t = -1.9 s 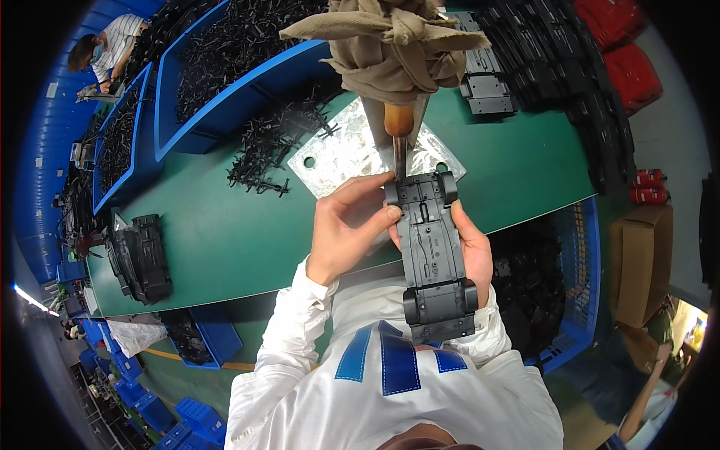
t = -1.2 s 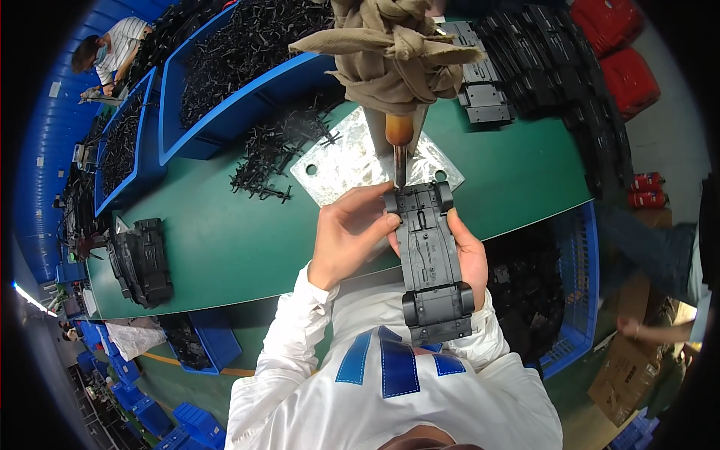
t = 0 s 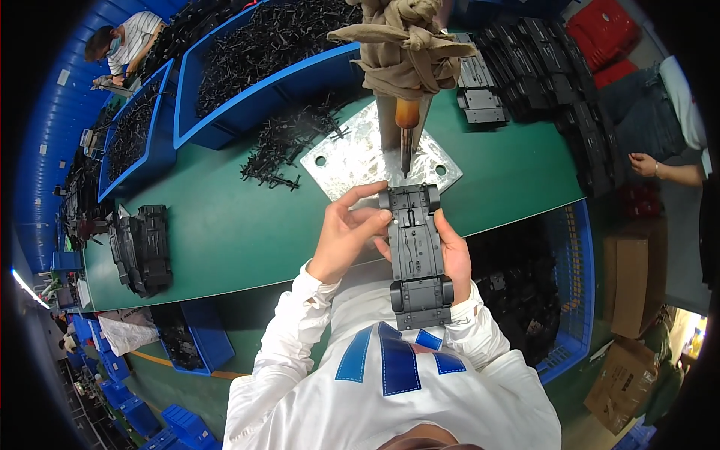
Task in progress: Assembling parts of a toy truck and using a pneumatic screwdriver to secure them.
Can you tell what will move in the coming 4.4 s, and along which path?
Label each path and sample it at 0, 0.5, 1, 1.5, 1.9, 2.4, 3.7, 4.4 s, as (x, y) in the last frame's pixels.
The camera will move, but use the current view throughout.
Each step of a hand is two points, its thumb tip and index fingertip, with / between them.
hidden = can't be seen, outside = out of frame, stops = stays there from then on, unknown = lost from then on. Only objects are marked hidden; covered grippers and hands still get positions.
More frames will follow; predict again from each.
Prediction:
left hand: (387, 214)/(384, 187) (387, 210)/(385, 183) (386, 204)/(384, 176) (387, 205)/(386, 178) (388, 203)/(387, 177) (393, 205)/(392, 178) (393, 199)/(383, 176) (391, 199)/(382, 176)
right hand: (440, 210)/(401, 203) (440, 207)/(402, 200) (438, 203)/(398, 197) (440, 203)/(400, 198) (439, 206)/(400, 201) (442, 212)/(415, 196) (456, 204)/(415, 199) (447, 205)/(420, 192)

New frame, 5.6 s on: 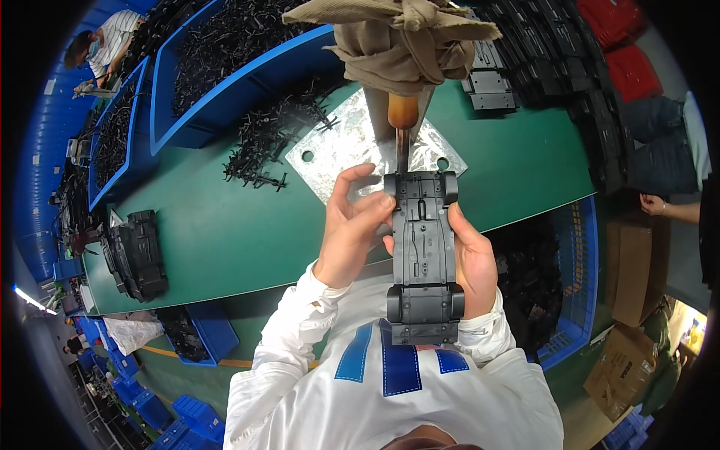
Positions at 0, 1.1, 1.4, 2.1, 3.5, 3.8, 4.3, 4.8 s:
black toy truck chassis: (424, 252) (422, 251) (424, 253) (423, 255) (423, 293) (419, 292) (412, 291) (414, 289)
left hand: (387, 201)/(372, 171) (386, 201)/(369, 170) (389, 203)/(371, 171) (390, 204)/(371, 176) (393, 253)/(374, 212) (389, 256)/(369, 215) (382, 255)/(361, 215) (383, 253)/(362, 214)
right hand: (457, 203)/(413, 195) (451, 205)/(419, 192) (457, 207)/(412, 199) (455, 208)/(411, 202) (456, 253)/(429, 230) (454, 249)/(418, 232) (443, 250)/(413, 229) (443, 248)/(415, 227)

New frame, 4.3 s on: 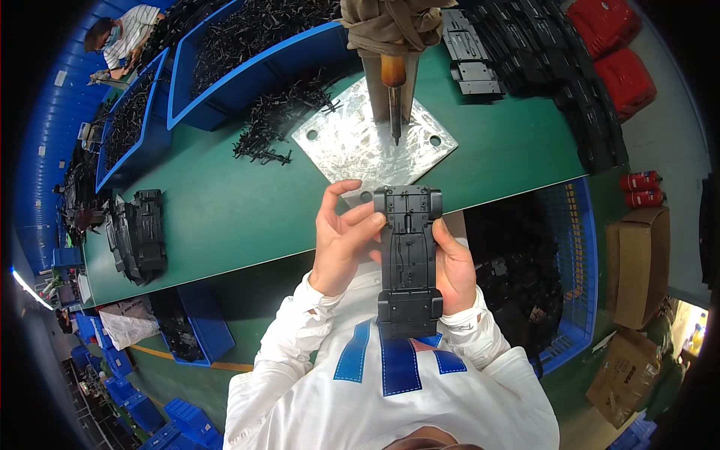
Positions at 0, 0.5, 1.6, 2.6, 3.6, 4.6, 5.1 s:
black toy truck chassis: (408, 259) (410, 257) (409, 255) (405, 250) (408, 243) stops
left hand: (379, 217)/(360, 186) (379, 216)/(360, 185) (379, 216)/(358, 191) (377, 212)/(357, 186) (382, 202)/(364, 182) (381, 194)/(363, 178) (383, 194)/(365, 179)
right hand: (437, 218)/(409, 201) (437, 217)/(410, 199) (438, 214)/(414, 195) (430, 221)/(423, 197) (434, 215)/(435, 193) (434, 212)/(437, 188) (435, 210)/(442, 185)

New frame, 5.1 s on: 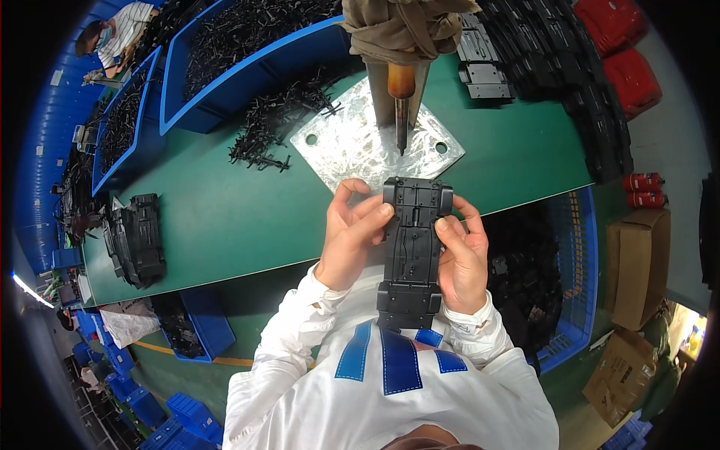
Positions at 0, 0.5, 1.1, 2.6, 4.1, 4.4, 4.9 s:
black toy truck chassis: (412, 251) (413, 251) (413, 251) (413, 249) (513, 346) (498, 329) (438, 274)
left hand: (387, 206)/(368, 188) (388, 204)/(368, 188) (389, 205)/(369, 188) (391, 199)/(368, 185) (475, 381)/(439, 373) (454, 357)/(429, 341) (414, 285)/(358, 242)
right hand: (440, 222)/(447, 194) (441, 223)/(449, 195) (442, 222)/(450, 194) (441, 218)/(449, 192) (527, 318)/(565, 209) (526, 302)/(549, 199) (467, 255)/(503, 183)

